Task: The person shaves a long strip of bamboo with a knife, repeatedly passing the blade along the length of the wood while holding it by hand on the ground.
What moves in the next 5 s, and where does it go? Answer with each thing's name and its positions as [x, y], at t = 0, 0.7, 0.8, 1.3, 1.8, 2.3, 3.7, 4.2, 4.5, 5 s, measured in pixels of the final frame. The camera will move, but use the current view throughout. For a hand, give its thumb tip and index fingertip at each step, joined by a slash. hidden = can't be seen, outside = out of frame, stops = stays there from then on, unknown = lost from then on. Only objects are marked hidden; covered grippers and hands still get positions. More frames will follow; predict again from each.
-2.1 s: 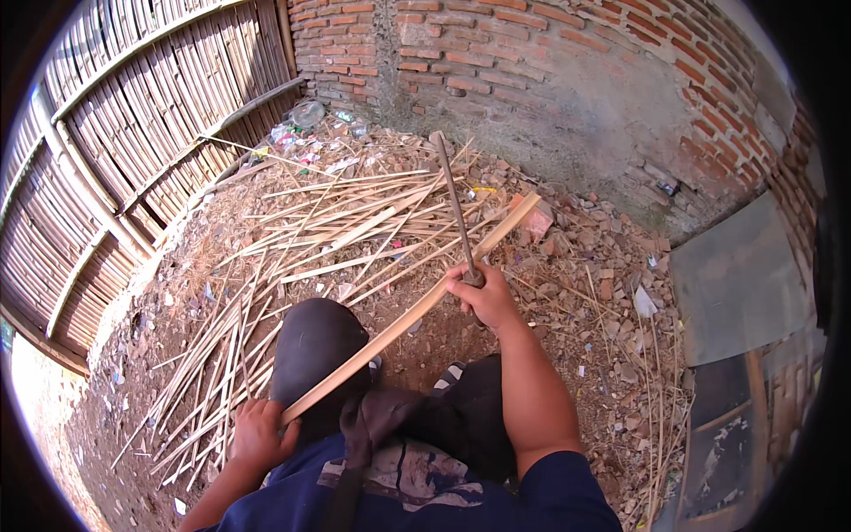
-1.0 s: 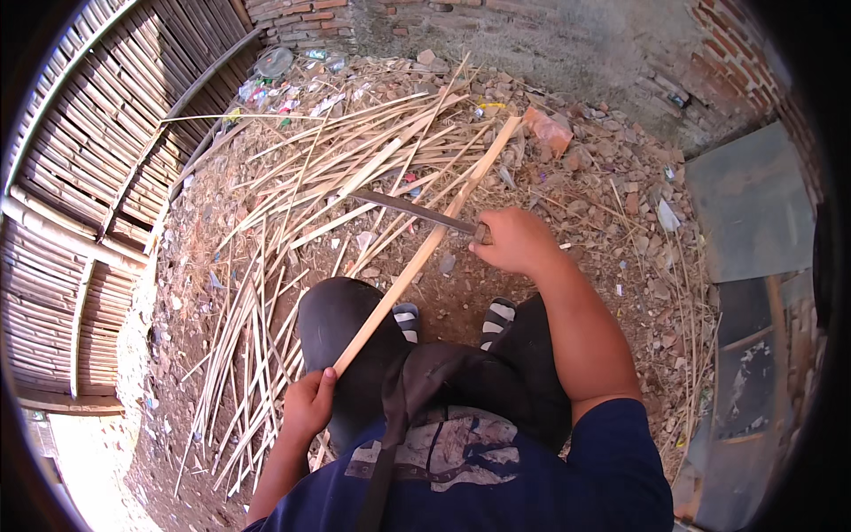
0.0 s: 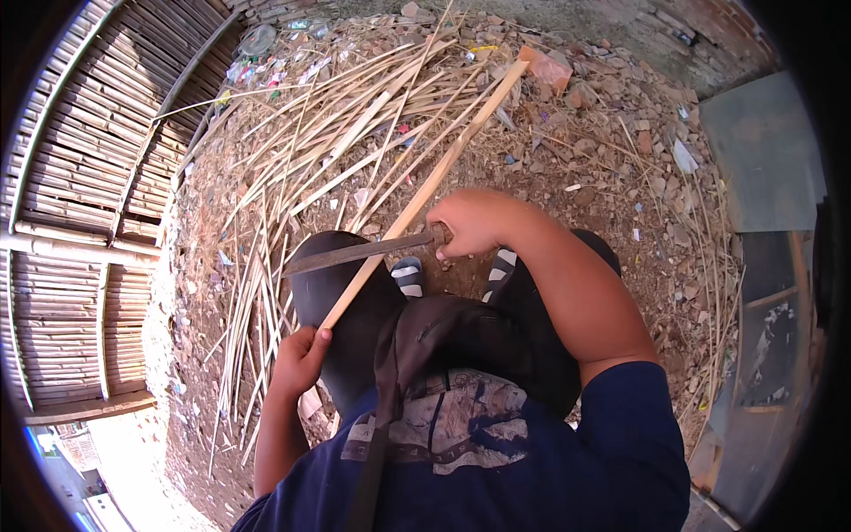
long bamboo strip: [423, 197] [413, 200] [412, 193] [404, 196] [394, 190] [398, 194] [405, 194] stops
long machete knife: [364, 250] [379, 215] [379, 210] [369, 235] [374, 202] [400, 156] [407, 148] [378, 196] [391, 180] [377, 197]
right hand: [448, 255]/[448, 231] [458, 237]/[458, 212] [459, 233]/[458, 207] [446, 241]/[444, 216] [447, 233]/[445, 204] [463, 208]/[466, 185] [467, 198]/[467, 178] [452, 222]/[446, 202] [457, 213]/[454, 192] [453, 219]/[450, 201]

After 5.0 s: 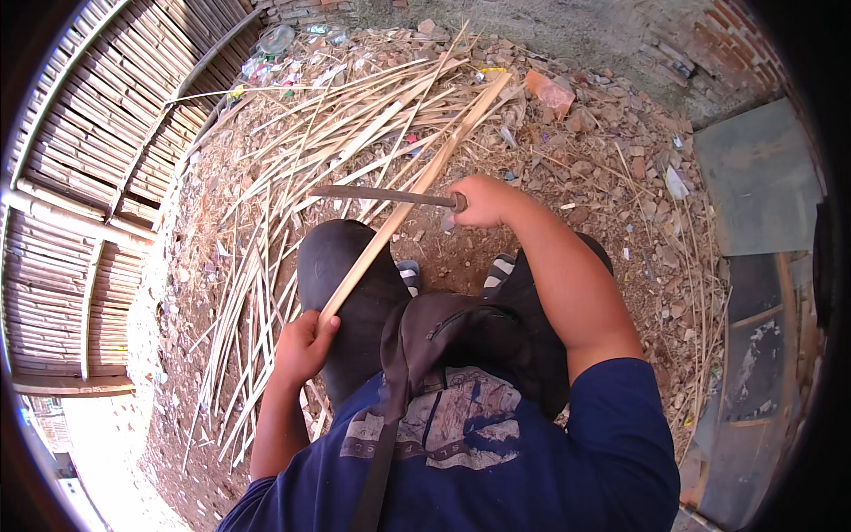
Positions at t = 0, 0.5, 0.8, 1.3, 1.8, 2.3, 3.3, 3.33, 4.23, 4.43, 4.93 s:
long machete knife: [387, 194] [375, 212] [414, 162] [379, 218] [404, 179] [429, 151] [386, 210] [386, 210] [400, 191] stops
right hand: [457, 221]/[455, 204] [455, 224]/[449, 210] [468, 207]/[468, 191] [455, 231]/[447, 212] [467, 217]/[465, 198] [477, 203]/[481, 179] [456, 234]/[453, 209] [454, 234]/[453, 210] [464, 221]/[466, 203] stops

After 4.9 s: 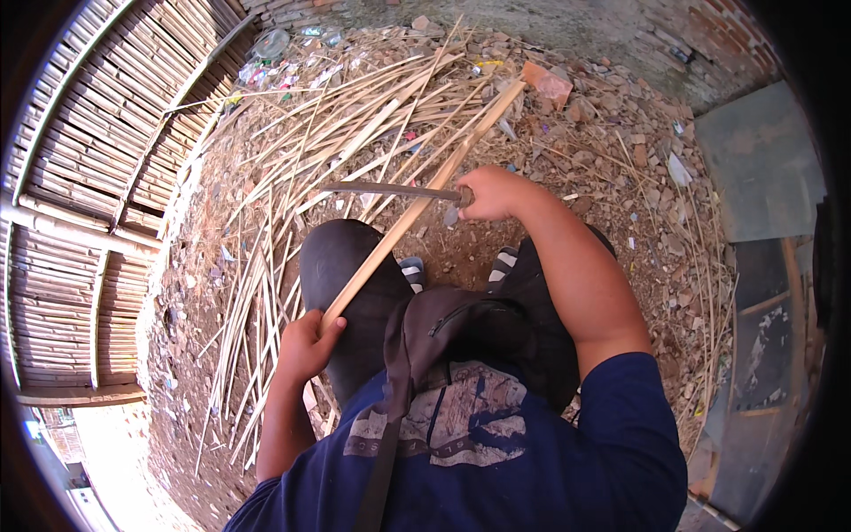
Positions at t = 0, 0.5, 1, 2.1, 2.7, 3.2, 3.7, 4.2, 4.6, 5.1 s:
long machete knife: [394, 189] [401, 195] [397, 188] [402, 180] [414, 163] [426, 144] [392, 196] [408, 167] [420, 153] [422, 151]
right hand: [465, 216]/[463, 193] [468, 217]/[469, 196] [466, 222]/[473, 203] [461, 216]/[460, 188] [473, 208]/[473, 183] [476, 194]/[484, 179] [461, 225]/[456, 196] [469, 208]/[471, 187] [477, 198]/[484, 182] [474, 199]/[480, 179]

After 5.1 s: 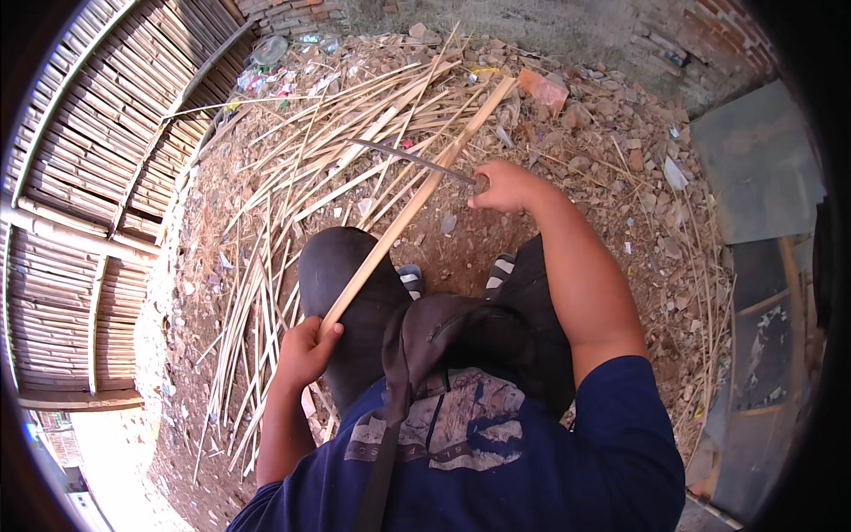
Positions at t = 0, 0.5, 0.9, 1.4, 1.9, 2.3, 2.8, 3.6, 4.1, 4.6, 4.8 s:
long machete knife: [419, 160] [397, 195] [405, 178] [440, 144] [409, 161] [386, 215] [382, 214] [390, 201] [386, 208] [415, 162] [398, 182]
right hand: [471, 207]/[477, 187] [460, 231]/[462, 211] [465, 222]/[468, 198] [483, 193]/[492, 172] [467, 210]/[471, 190] [456, 235]/[455, 205] [453, 238]/[456, 215] [456, 232]/[460, 212] [455, 234]/[453, 206] [467, 211]/[473, 189] [459, 222]/[461, 198]

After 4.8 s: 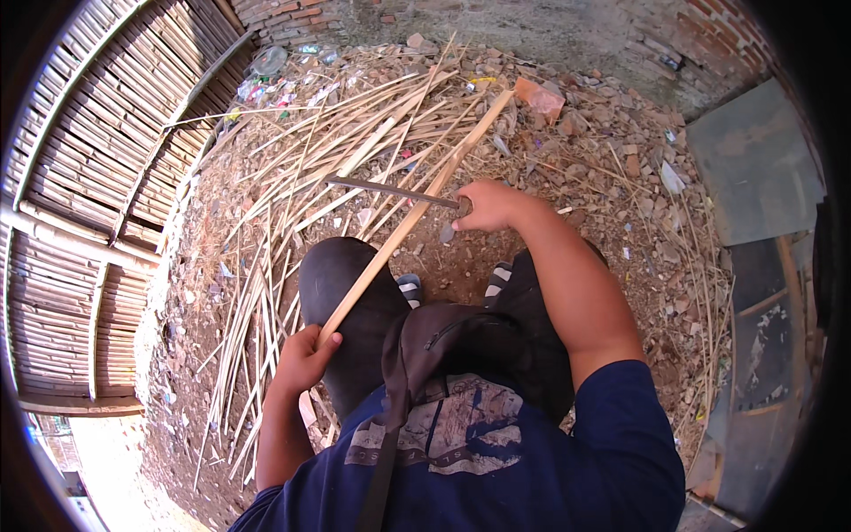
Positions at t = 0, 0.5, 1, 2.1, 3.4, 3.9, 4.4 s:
long machete knife: [398, 192] [388, 207] [391, 208] [405, 185] [424, 146] [417, 158] [387, 221]
right hand: [458, 231]/[459, 208] [453, 240]/[453, 216] [454, 239]/[453, 212] [469, 220]/[471, 196] [473, 203]/[480, 182] [464, 213]/[472, 188] [454, 245]/[458, 225]

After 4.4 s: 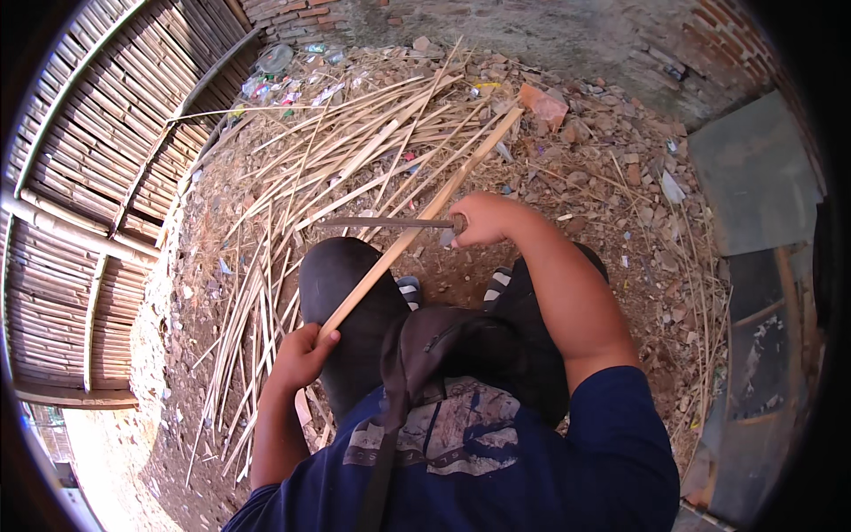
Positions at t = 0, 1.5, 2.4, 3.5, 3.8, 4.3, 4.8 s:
long bamboo strip: [425, 215] hidden [425, 217] [430, 220] [429, 211] [484, 146] [456, 141]
long machete knife: [388, 222] [406, 199] [404, 200] [399, 219] [419, 175] [457, 103] [422, 164]
right hand: [455, 248]/[458, 228] [465, 233]/[469, 212] [466, 235]/[466, 210] [465, 243]/[463, 218] [471, 223]/[476, 201] [497, 176]/[510, 167] [479, 192]/[488, 186]

